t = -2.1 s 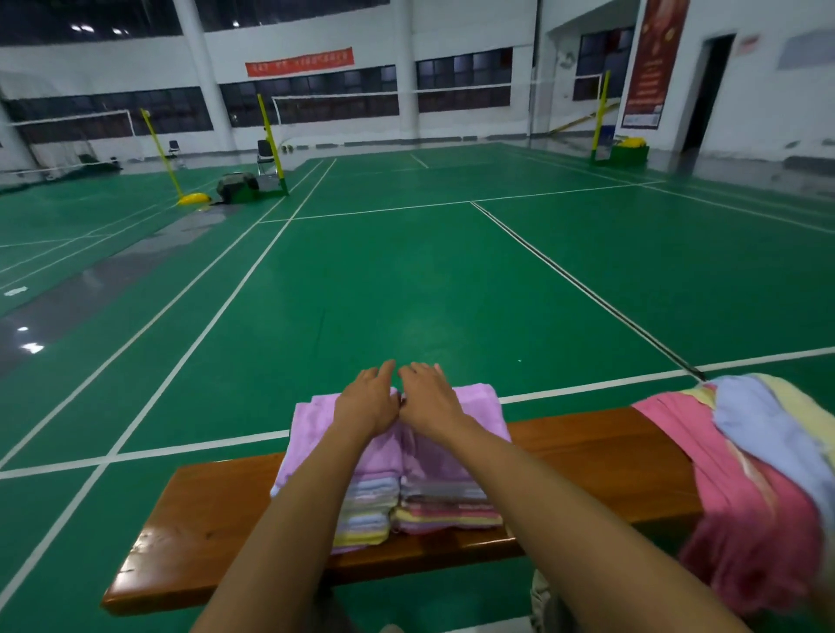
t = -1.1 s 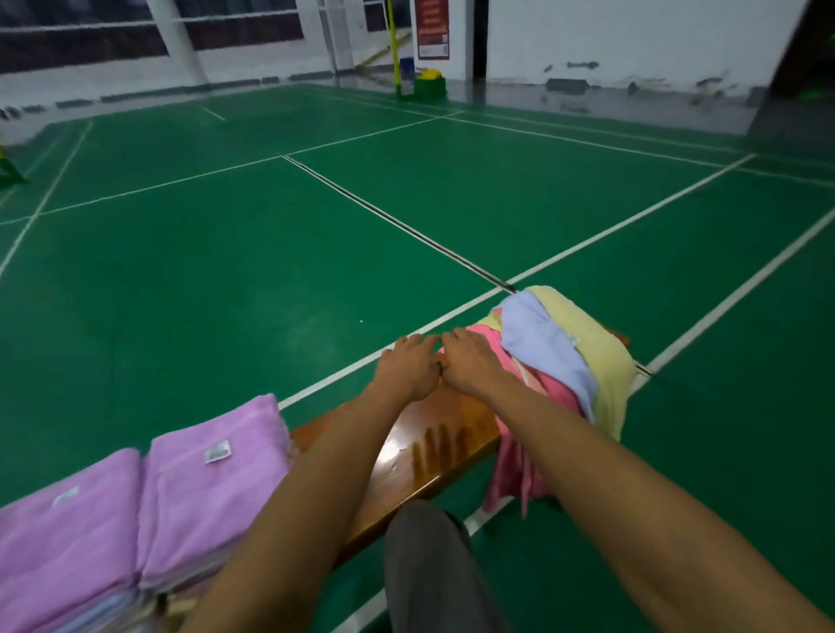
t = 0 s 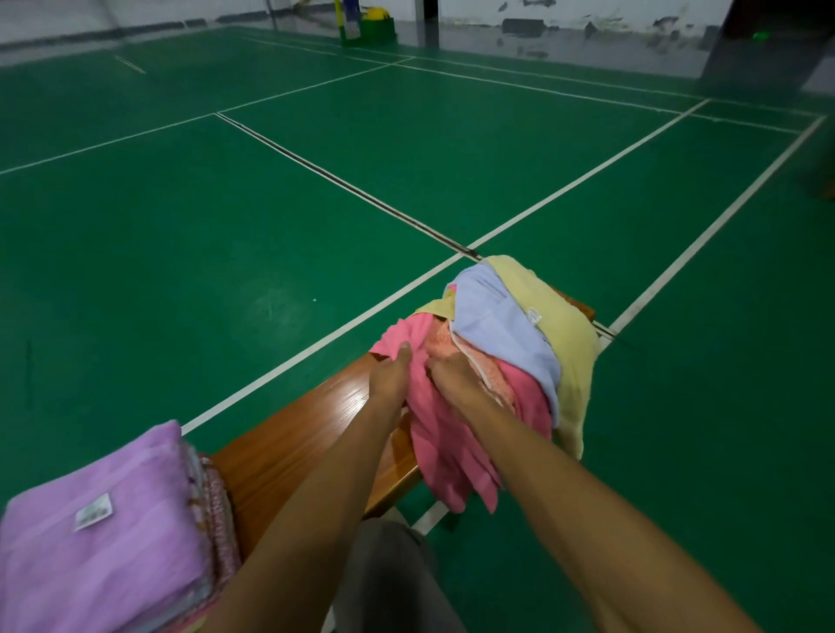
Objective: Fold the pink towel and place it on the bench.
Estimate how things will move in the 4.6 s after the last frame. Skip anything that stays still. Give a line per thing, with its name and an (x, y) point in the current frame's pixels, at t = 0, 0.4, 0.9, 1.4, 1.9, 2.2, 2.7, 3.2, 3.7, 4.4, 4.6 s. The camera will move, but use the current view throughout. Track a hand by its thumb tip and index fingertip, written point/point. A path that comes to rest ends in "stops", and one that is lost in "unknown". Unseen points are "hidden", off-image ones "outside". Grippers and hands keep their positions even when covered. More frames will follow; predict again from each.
bright pink towel: (433, 411) (407, 434) (303, 428) (249, 454) (235, 442) (220, 462) (221, 430) (238, 424) (247, 396) (270, 376) (274, 381)
left hand: (404, 343)/(410, 366) (365, 334)/(379, 366) (232, 301)/(249, 324) (169, 299)/(191, 310) (177, 283)/(177, 304) (206, 287)/(219, 289) (121, 286)/(140, 307) (131, 282)/(142, 294) (126, 265)/(126, 288) (105, 271)/(119, 276) (128, 269)/(129, 277)
right hand: (425, 352)/(427, 366) (371, 332)/(377, 351) (311, 266)/(300, 293) (263, 253)/(216, 311) (260, 308)/(266, 325) (159, 274)/(192, 310) (338, 260)/(306, 280) (299, 218)/(301, 259) (361, 241)/(360, 247) (410, 228)/(398, 242) (434, 203)/(409, 237)

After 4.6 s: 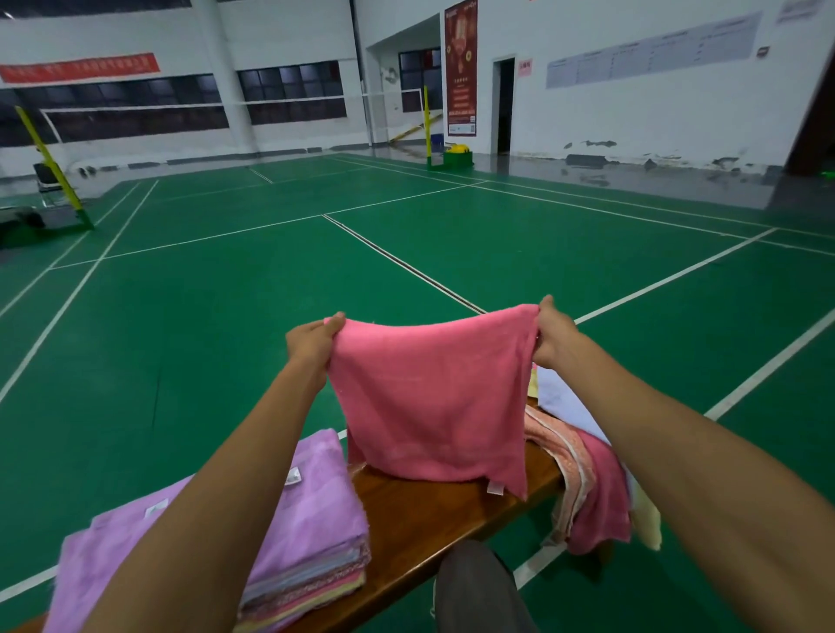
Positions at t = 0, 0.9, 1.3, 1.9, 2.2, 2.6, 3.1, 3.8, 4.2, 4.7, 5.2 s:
bright pink towel: (433, 398) (439, 391) (432, 380) (438, 377) (439, 372) (448, 369) (462, 390) (462, 376) (476, 494) (467, 487) (463, 488)
left hand: (344, 317)/(337, 323) (340, 334)/(353, 325) (332, 306)/(329, 312) (331, 312)/(331, 314) (333, 308)/(332, 314) (341, 305)/(341, 313) (357, 310)/(360, 324) (360, 346)/(366, 358) (374, 457)/(375, 456) (371, 451)/(369, 444) (383, 449)/(374, 434)
right hand: (544, 295)/(523, 316) (517, 303)/(523, 303) (524, 320)/(505, 308) (544, 293)/(533, 296) (546, 290)/(531, 293) (533, 274)/(538, 284) (540, 293)/(538, 303) (554, 328)/(551, 328) (555, 430)/(559, 431) (544, 414)/(541, 420) (523, 421)/(527, 431)

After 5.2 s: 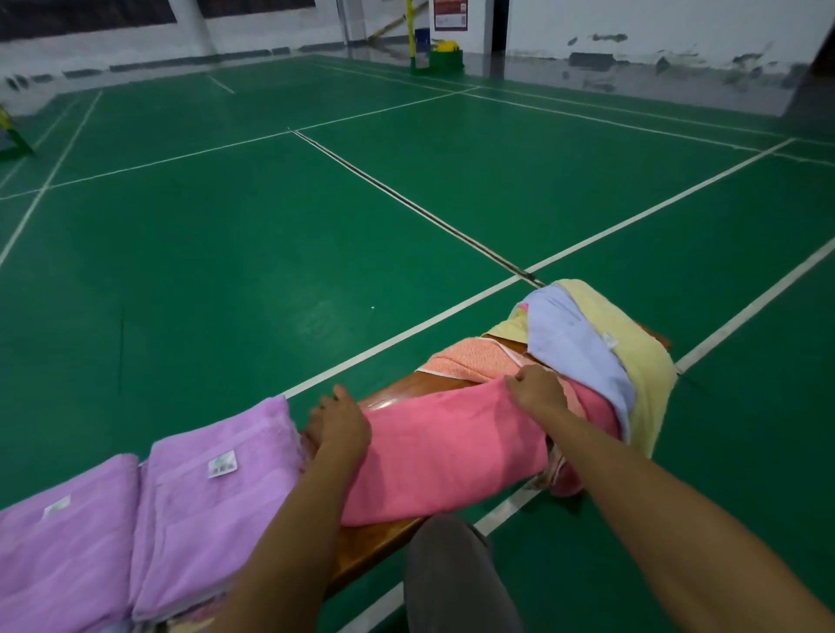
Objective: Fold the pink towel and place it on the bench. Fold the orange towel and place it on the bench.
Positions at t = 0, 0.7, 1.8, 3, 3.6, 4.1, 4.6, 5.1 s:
bright pink towel: (441, 452) (443, 450) (391, 465) (343, 404) (217, 493) stops
left hand: (349, 413)/(339, 394) (456, 447)/(437, 406) (341, 437)/(350, 441) (283, 370)/(275, 374) (150, 478)/(129, 477) (221, 481)/(217, 442) (229, 463)/(222, 426) (232, 447)/(226, 434)
right hand: (511, 375)/(515, 385) (494, 406)/(505, 399) (411, 440)/(407, 434) (370, 380)/(379, 376) (273, 459)/(290, 461) (223, 481)/(232, 428) (233, 468)/(234, 424) (247, 460)/(250, 419)

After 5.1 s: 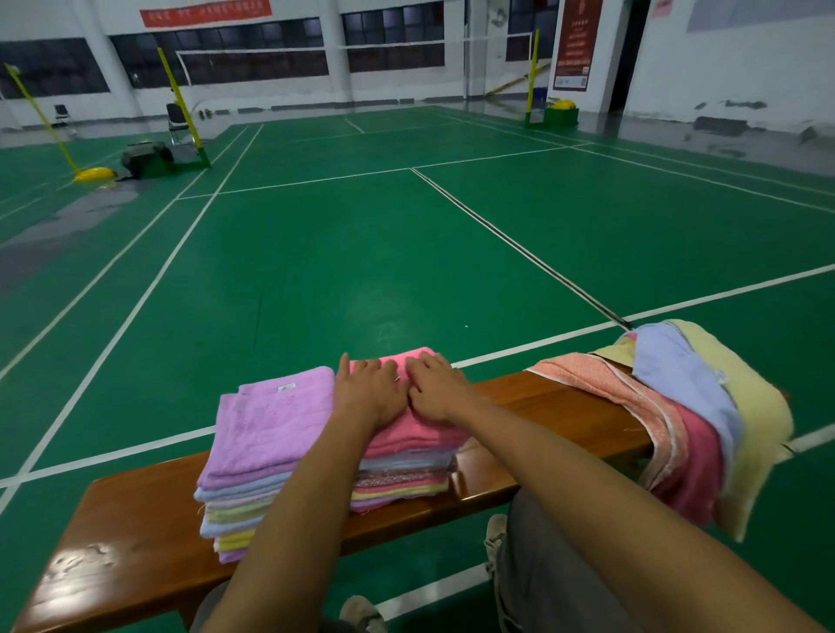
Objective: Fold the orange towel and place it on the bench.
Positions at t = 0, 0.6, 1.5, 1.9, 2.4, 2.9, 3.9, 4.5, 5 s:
orange patterned towel: (626, 394) (626, 394) (596, 370) (593, 372) (608, 416) (584, 367) (551, 313) (554, 329) (556, 312)
left hand: (404, 374)/(392, 369) (500, 359)/(491, 346) (602, 399)/(598, 395) (602, 393)/(601, 389) (582, 332)/(586, 349) (559, 282)/(549, 297) (465, 217)/(449, 246) (454, 232)/(454, 243) (479, 252)/(482, 258)
right hand: (411, 386)/(411, 362) (502, 363)/(503, 337) (607, 396)/(610, 383) (604, 387)/(610, 386) (587, 334)/(593, 358) (654, 268)/(599, 294) (641, 209)/(609, 244) (650, 216)/(646, 236) (629, 215)/(610, 254)

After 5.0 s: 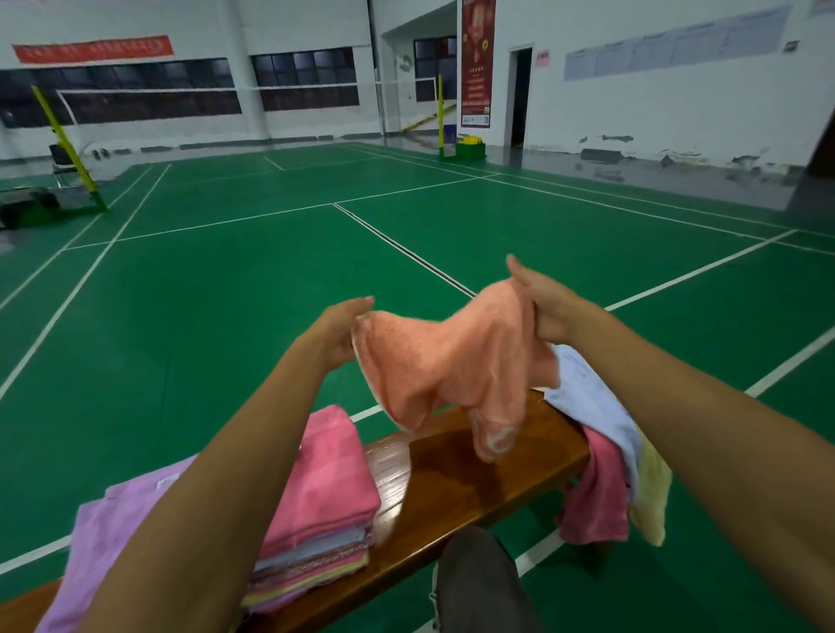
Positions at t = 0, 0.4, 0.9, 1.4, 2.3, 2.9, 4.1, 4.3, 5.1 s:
orange patterned towel: (454, 359) (447, 385) (470, 364) (467, 371) (469, 367) (468, 355) (474, 372) (480, 456) (476, 462)
left hand: (374, 305)/(379, 310) (350, 308)/(361, 289) (367, 306)/(368, 306) (366, 285)/(366, 281) (358, 305)/(362, 302) (364, 276)/(370, 294) (384, 351)/(379, 366) (399, 436)/(392, 432) (399, 425)/(393, 423)
right hand: (507, 261)/(496, 298) (510, 285)/(533, 293) (537, 284)/(554, 279) (543, 269)/(544, 269) (559, 301)/(563, 299) (556, 287)/(556, 289) (572, 325)/(560, 339) (556, 402)/(558, 410) (530, 415)/(544, 412)

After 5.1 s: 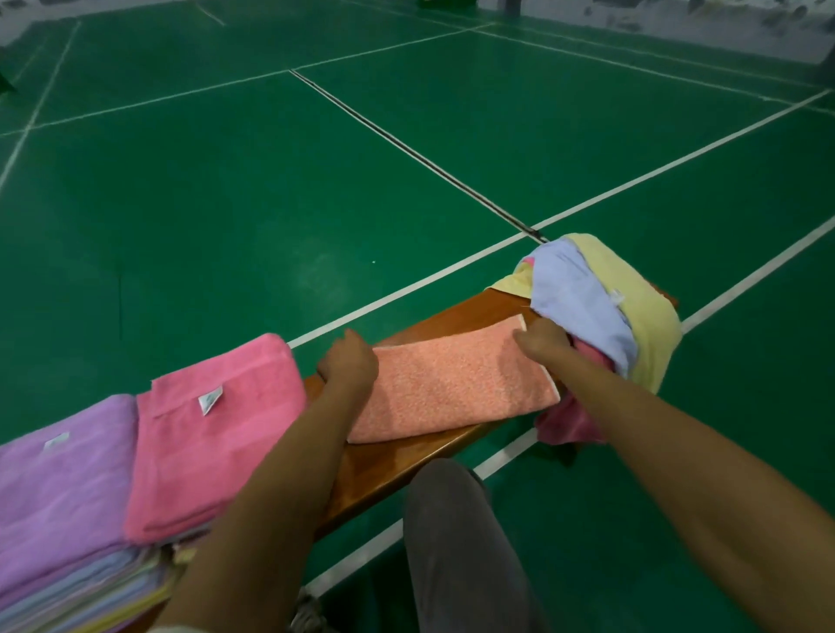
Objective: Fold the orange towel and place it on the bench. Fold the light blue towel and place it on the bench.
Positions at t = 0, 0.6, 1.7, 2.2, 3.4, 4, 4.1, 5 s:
orange patterned towel: (450, 382) (440, 381) (412, 394) (388, 347) outside outside stops
left hand: (359, 349)/(353, 345) (467, 381)/(448, 348) (398, 370)/(390, 381) (363, 318)/(360, 317) outside (38, 465)/(33, 429) (38, 465)/(32, 429) (265, 327)/(250, 277)
right hand: (513, 329)/(529, 325) (475, 339)/(489, 327) (420, 378)/(433, 377) (403, 318)/(427, 314) (75, 468)/(103, 459) (65, 470)/(79, 416) (64, 471)/(80, 415) (273, 333)/(274, 292)

